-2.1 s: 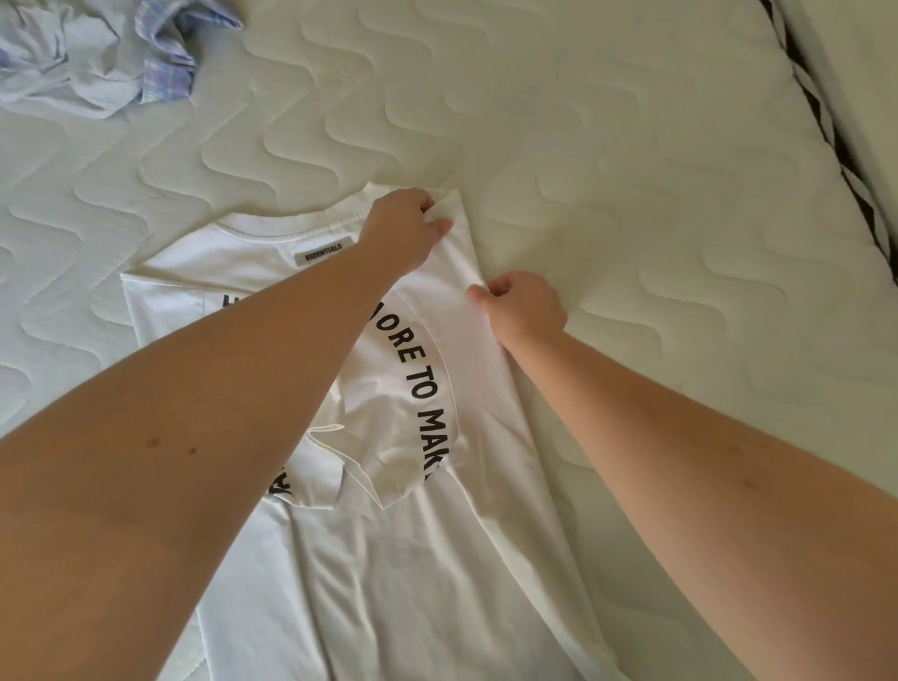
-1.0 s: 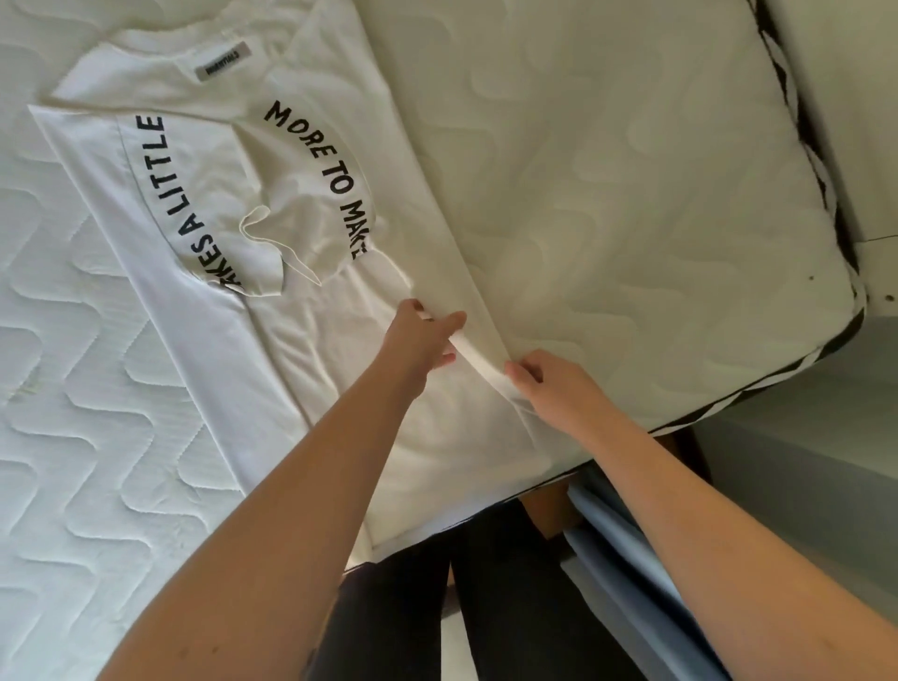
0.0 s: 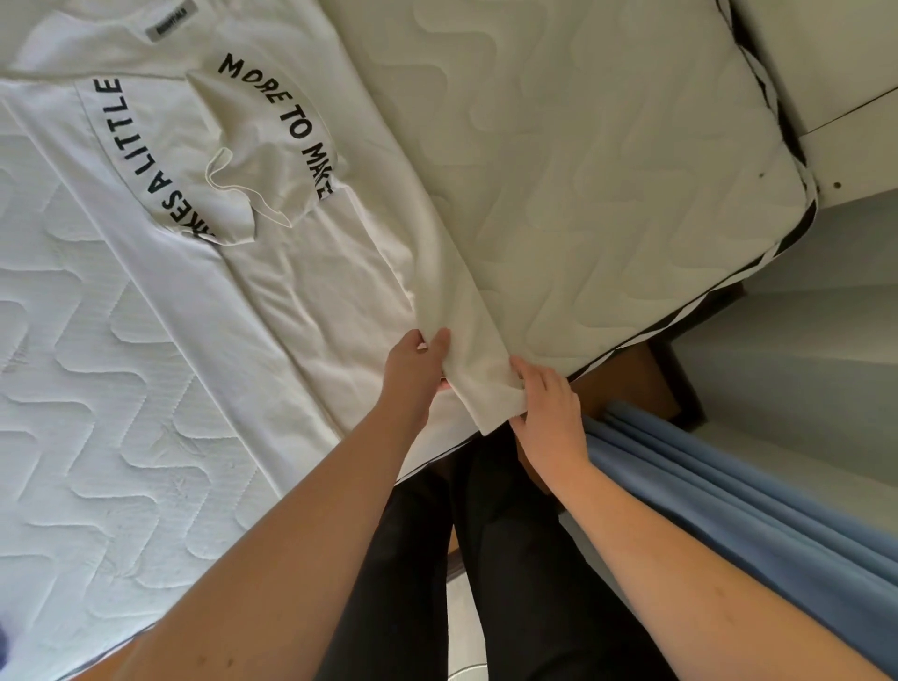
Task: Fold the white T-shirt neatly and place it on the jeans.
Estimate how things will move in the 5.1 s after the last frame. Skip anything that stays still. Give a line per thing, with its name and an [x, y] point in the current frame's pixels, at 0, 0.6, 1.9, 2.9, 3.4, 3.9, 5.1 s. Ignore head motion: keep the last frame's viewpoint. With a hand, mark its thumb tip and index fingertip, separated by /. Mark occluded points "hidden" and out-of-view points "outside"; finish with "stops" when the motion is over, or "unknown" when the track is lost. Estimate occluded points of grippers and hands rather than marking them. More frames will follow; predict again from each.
left hand: [442, 330]/[445, 334] [448, 363]/[450, 366] [428, 357]/[422, 362] [360, 196]/[347, 198] [337, 187]/[327, 190] [392, 246]/[381, 247] [455, 419]/[460, 434]
right hand: [506, 411]/[513, 361] [519, 401]/[533, 394] [535, 416]/[529, 395] [439, 238]/[447, 231] [396, 180]/[404, 176] [414, 235]/[436, 236] [509, 396]/[531, 393]

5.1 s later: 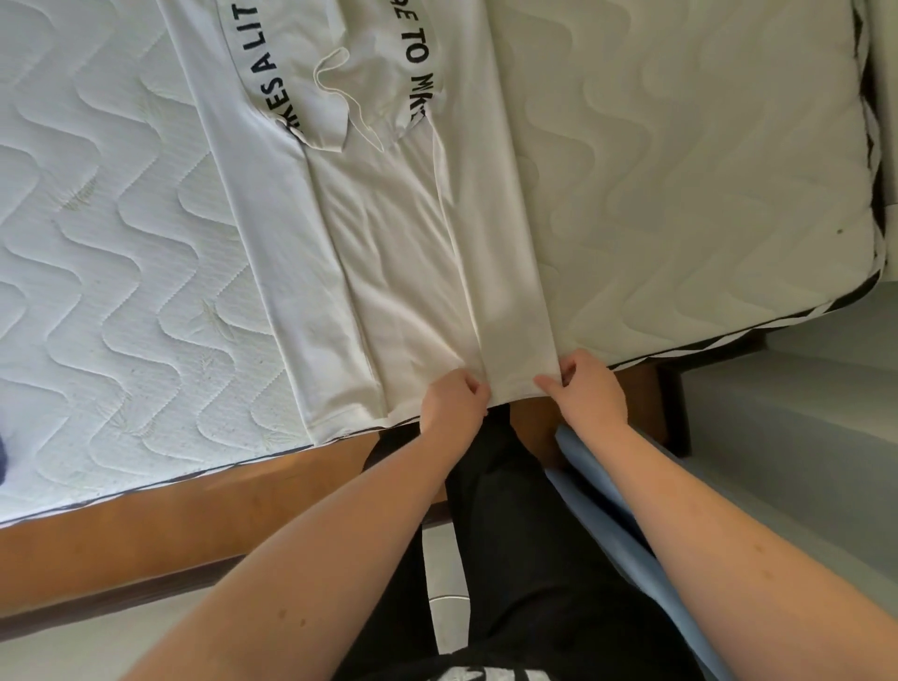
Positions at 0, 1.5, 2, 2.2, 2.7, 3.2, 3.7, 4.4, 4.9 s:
white T-shirt with black lettering: [379, 175] [373, 167] [373, 166] [373, 166] [377, 172] [375, 168] [376, 169] [363, 170] [350, 172]
left hand: [482, 380]/[483, 395] [310, 421]/[315, 416] [330, 378]/[328, 380] [411, 337]/[416, 329] [470, 325]/[467, 331] [477, 367]/[470, 378] [455, 195]/[447, 199] [437, 126]/[428, 137] [418, 118]/[417, 141]
right hand: [538, 373]/[560, 376] [366, 413]/[374, 409] [430, 345]/[439, 356] [519, 296]/[536, 279] [514, 338]/[530, 334] [545, 358]/[558, 360] [505, 225]/[518, 214] [492, 131]/[503, 135] [476, 87]/[496, 84]

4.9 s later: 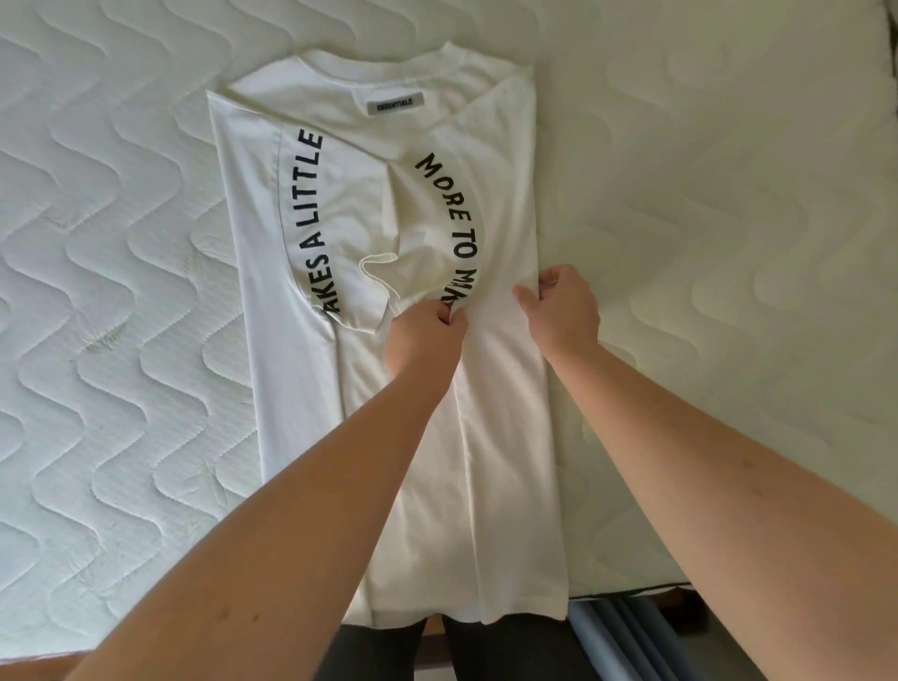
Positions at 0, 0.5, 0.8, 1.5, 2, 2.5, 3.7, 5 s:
white T-shirt with black lettering: [379, 337] [406, 343] [403, 334] [414, 330] [418, 329] [404, 334] [404, 322] [401, 323]
left hand: [456, 309]/[451, 329] [447, 146]/[420, 118] [419, 133]/[409, 139] [523, 78]/[508, 82] [520, 83]/[510, 88] [464, 114]/[455, 100] [456, 124]/[441, 122] [373, 216]/[363, 207]
right hand: [519, 285]/[539, 280] [518, 206]/[545, 195] [515, 180]/[533, 192] [525, 179]/[535, 195] [525, 186]/[535, 204] [526, 191]/[536, 203] [528, 80]/[533, 76] [468, 261]/[449, 253]

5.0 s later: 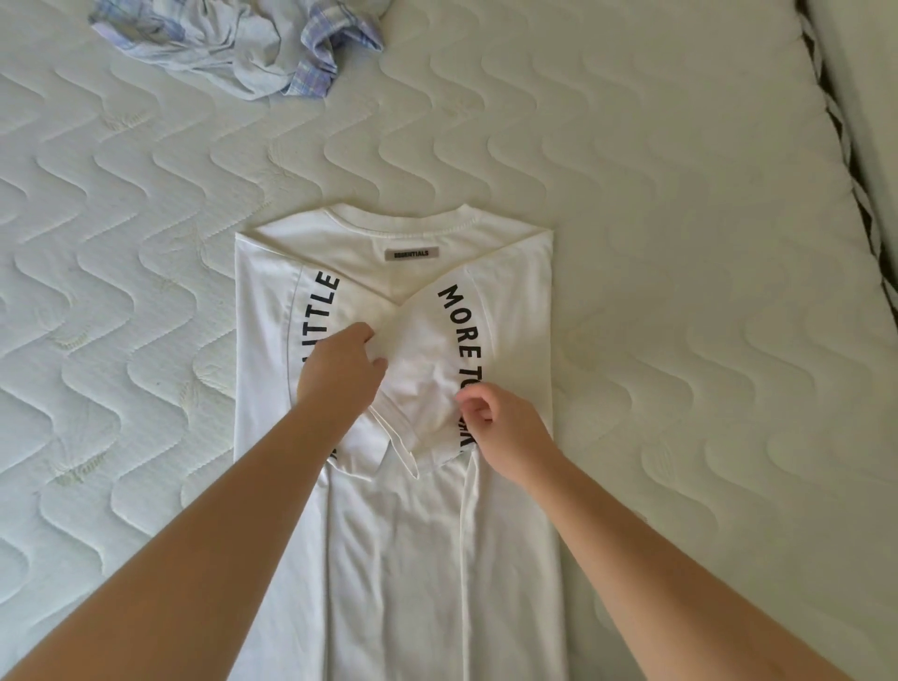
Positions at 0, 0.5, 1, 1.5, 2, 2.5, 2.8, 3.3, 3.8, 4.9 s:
white T-shirt with black lettering: [400, 470] [402, 453] [414, 481] [391, 473] [359, 503] [374, 489] [384, 494] [399, 480] [429, 519] [403, 495]
left hand: [380, 356]/[372, 344] [485, 423]/[499, 391] [430, 414]/[419, 398] [304, 398]/[299, 373] [266, 365]/[290, 367] [280, 371]/[270, 369] [287, 389]/[273, 386] [425, 363]/[408, 345] [449, 411]/[426, 388] [490, 650]/[486, 664]
right hand: [474, 405]/[455, 394] [518, 361]/[502, 363] [496, 387]/[507, 392] [421, 328]/[428, 319] [313, 383]/[299, 370] [357, 390]/[372, 366] [362, 411]/[380, 409] [504, 343]/[527, 326] [550, 416]/[557, 423] [558, 641]/[571, 661]

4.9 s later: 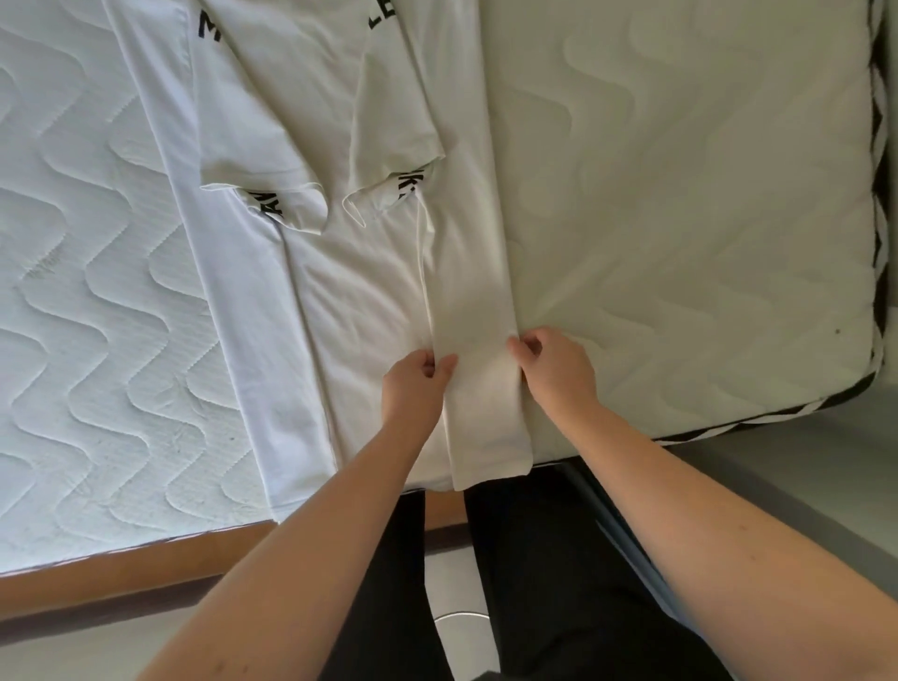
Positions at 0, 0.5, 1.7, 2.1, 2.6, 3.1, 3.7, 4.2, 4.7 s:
white T-shirt with black lettering: [358, 246] [352, 246] [364, 243] [353, 252] [342, 276] [288, 364] [267, 638] [222, 481] [316, 303]
left hand: [452, 353]/[450, 364] [472, 427]/[464, 425] [298, 479]/[267, 475] [273, 499]/[255, 484] [283, 555]/[280, 502] [187, 619]/[200, 603] outside [9, 523]/[84, 488] [113, 232]/[181, 234]
right hand: [507, 340]/[520, 354] [506, 422]/[516, 433] [494, 439]/[513, 422] [521, 456]/[537, 444] [528, 513]/[514, 477] [576, 522]/[577, 493] outside [585, 521]/[511, 494] [480, 177]/[459, 177]

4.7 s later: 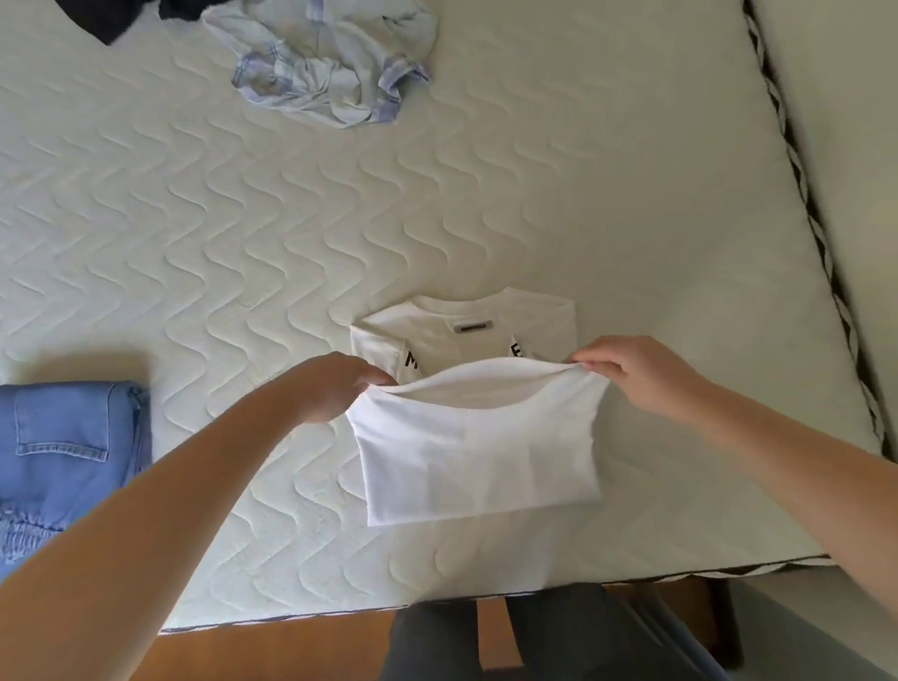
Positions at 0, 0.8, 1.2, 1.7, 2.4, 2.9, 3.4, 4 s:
white T-shirt with black lettering: [477, 428] [475, 401] [475, 398] [471, 395] [447, 238] [441, 335] stops
left hand: [364, 376]/[394, 378] [386, 320]/[388, 307] [416, 322]/[405, 293] [416, 314]/[405, 311] [334, 251]/[309, 248] [409, 469]/[395, 422] [348, 399]/[334, 400] [339, 408]/[342, 407]
right hand: [587, 365]/[572, 362] [548, 291]/[539, 289] [506, 313]/[516, 287] [514, 312]/[534, 303] [556, 228]/[532, 224] [524, 452]/[510, 409] [546, 384]/[555, 382] [550, 377]/[552, 378]

